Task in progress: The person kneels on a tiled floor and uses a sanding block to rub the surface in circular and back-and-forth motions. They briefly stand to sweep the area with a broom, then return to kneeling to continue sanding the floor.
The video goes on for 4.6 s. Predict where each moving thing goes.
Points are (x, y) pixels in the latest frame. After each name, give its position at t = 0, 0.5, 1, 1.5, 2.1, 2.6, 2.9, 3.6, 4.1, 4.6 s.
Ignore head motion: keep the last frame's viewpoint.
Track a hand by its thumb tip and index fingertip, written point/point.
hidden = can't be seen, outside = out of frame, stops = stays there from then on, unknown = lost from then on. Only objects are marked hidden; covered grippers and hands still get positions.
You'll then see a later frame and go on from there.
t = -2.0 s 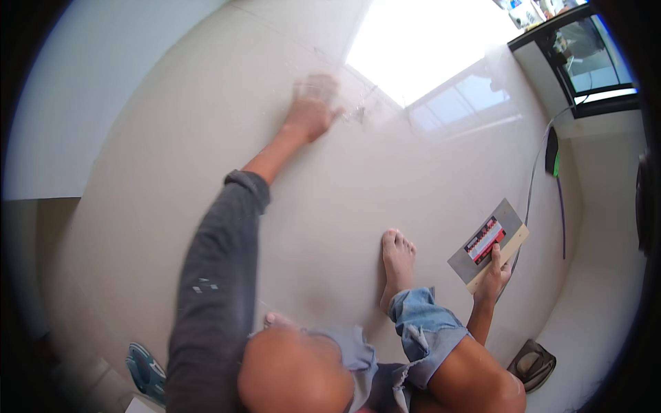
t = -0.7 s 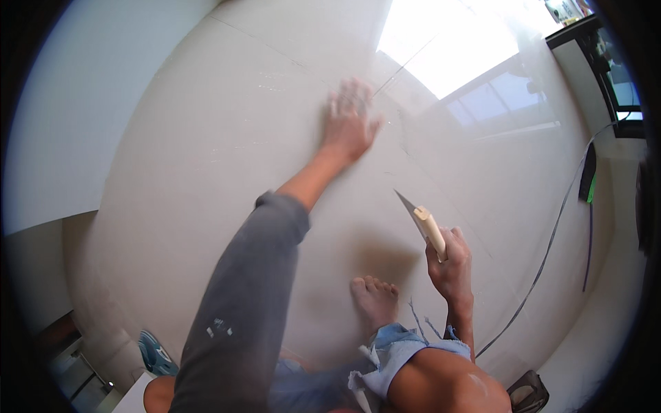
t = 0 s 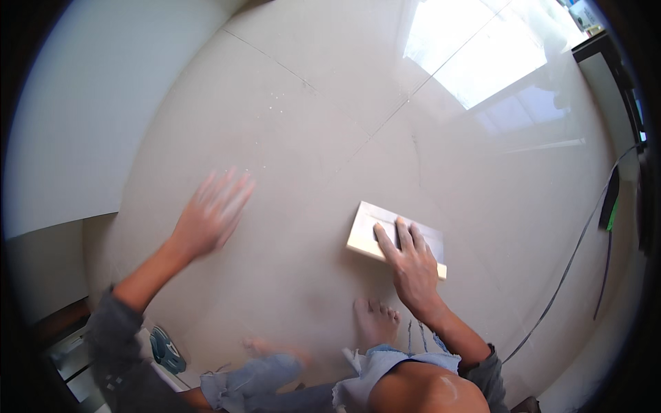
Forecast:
wide metal scraper with wooden handle: (397, 239) (413, 145) (427, 155) (428, 146) (432, 139) (287, 225) (299, 129) (285, 81) (288, 191) (260, 174)
left hand: (233, 217)/(248, 186) (224, 356)/(212, 338) (233, 274)/(212, 251) (237, 265)/(222, 245) (239, 262)/(226, 242) (232, 264)/(214, 246) (235, 263)/(224, 246) (233, 272)/(224, 255) (215, 278)/(213, 264) (147, 315)/(171, 296)
right hand: (397, 253)/(379, 226) (422, 147)/(404, 120) (437, 158)/(417, 129) (438, 151)/(420, 120) (440, 140)/(425, 113) (301, 232)/(265, 215) (309, 132)/(279, 121) (297, 92)/(278, 84) (298, 184)/(267, 189) (261, 157)/(246, 156)

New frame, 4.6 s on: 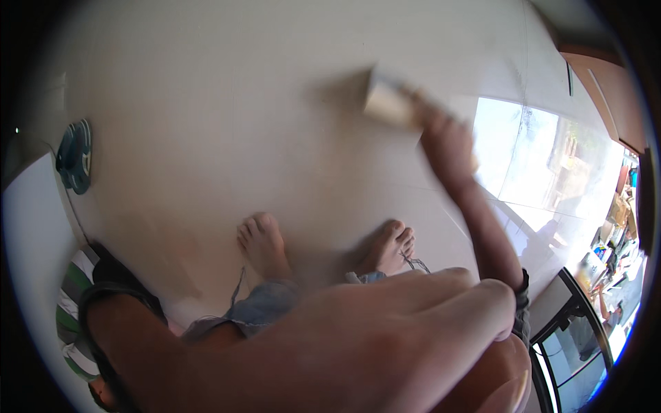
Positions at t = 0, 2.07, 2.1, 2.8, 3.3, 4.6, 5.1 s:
wide metal scraper with wooden handle: (418, 117) (355, 47) (338, 75) (305, 44) (303, 110) (339, 128) (379, 22)
left hand: (395, 323)/(406, 268) (246, 184)/(204, 139) (253, 189)/(206, 138) (267, 204)/(212, 141) (263, 199)/(212, 138) (265, 199)/(210, 131) (263, 196)/(209, 126)
right hand: (441, 114)/(429, 91) (355, 85)/(327, 57) (348, 89)/(313, 65) (317, 49)/(290, 29) (311, 121)/(283, 98) (337, 133)/(299, 127) (381, 29)/outside

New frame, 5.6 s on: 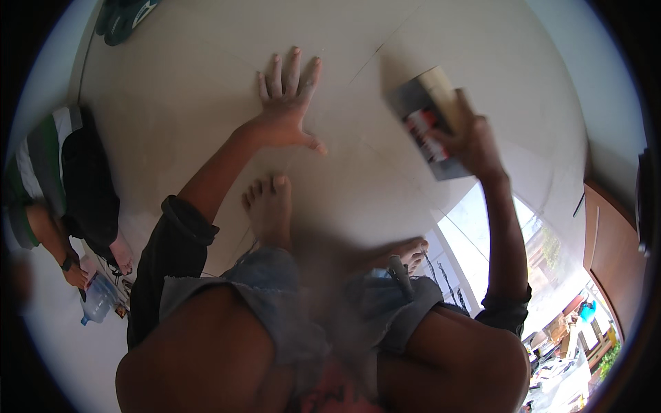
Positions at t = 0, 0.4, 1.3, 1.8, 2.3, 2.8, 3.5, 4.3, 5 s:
wide metal scraper with wooden handle: (434, 124) (424, 103) (471, 149) (514, 183) (536, 206) (524, 149) (532, 194) (559, 156) (537, 103)
right hand: (422, 137)/(442, 99) (415, 102)/(439, 72) (464, 152)/(488, 126) (499, 176)/(517, 165) (535, 193)/(541, 204) (527, 140)/(539, 151) (537, 183)/(538, 200) (561, 140)/(563, 160) (543, 103)/(554, 127)

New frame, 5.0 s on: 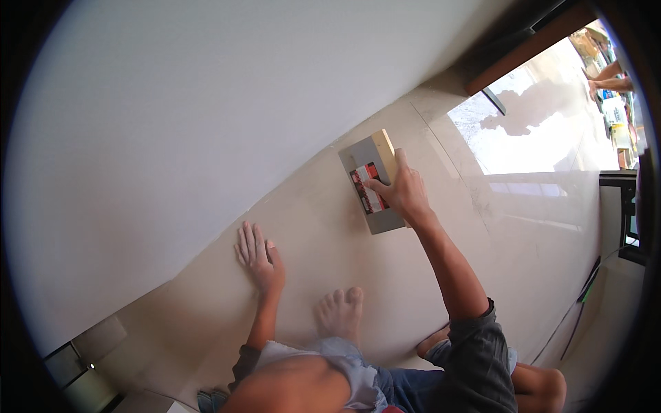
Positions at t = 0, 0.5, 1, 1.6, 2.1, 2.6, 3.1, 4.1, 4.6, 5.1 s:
wide metal scraper with wooden handle: (375, 182) (416, 155) (422, 148) (465, 180) (401, 193) (363, 204) (349, 194) (302, 268) (343, 309) (316, 266)
right hand: (376, 174)/(405, 147) (402, 149)/(431, 140) (411, 140)/(437, 133) (445, 174)/(466, 164) (378, 190)/(400, 182) (343, 202)/(370, 185) (331, 206)/(346, 171) (303, 271)/(281, 242) (350, 315)/(324, 316) (332, 269)/(296, 267)

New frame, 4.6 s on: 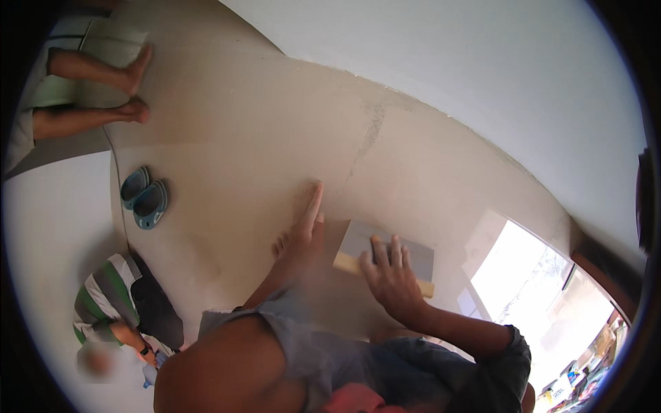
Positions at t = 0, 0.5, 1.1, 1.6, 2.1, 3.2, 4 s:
wide metal scraper with wooden handle: (385, 256) (413, 205) (305, 184) (299, 224) (313, 174) (261, 184) (253, 80)
left hand: (317, 213)/(315, 185) (320, 196)/(321, 168) (210, 164)/(201, 147) (213, 171)/(207, 157) (214, 172)/(208, 159) (212, 203)/(209, 191) (215, 204)/(213, 191)
right hand: (381, 265)/(365, 244) (415, 221)/(399, 186) (293, 206)/(282, 171) (296, 222)/(284, 189) (321, 173)/(296, 140) (256, 177)/(242, 153) (246, 97)/(237, 75)

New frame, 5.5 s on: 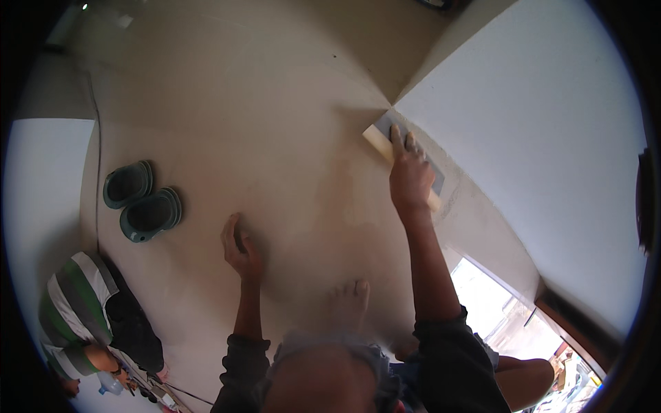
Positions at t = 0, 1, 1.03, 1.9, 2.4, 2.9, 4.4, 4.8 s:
wide metal scraper with wooden handle: (406, 158) (321, 197) (333, 181) (257, 114) (244, 120) (255, 247) (394, 172) (399, 159)
left hand: (241, 231)/(235, 216) (236, 254)/(226, 240) (232, 258)/(221, 245) (231, 262)/(215, 253) (228, 263)/(214, 252) (222, 261)/(209, 252) (287, 175)/(274, 156) (287, 174)/(274, 155)
right hand: (397, 178)/(389, 144) (314, 181)/(327, 158) (329, 171)/(339, 147) (248, 115)/(254, 77) (229, 134)/(236, 94) (262, 232)/(261, 202) (385, 178)/(392, 147) (385, 170)/(392, 140)

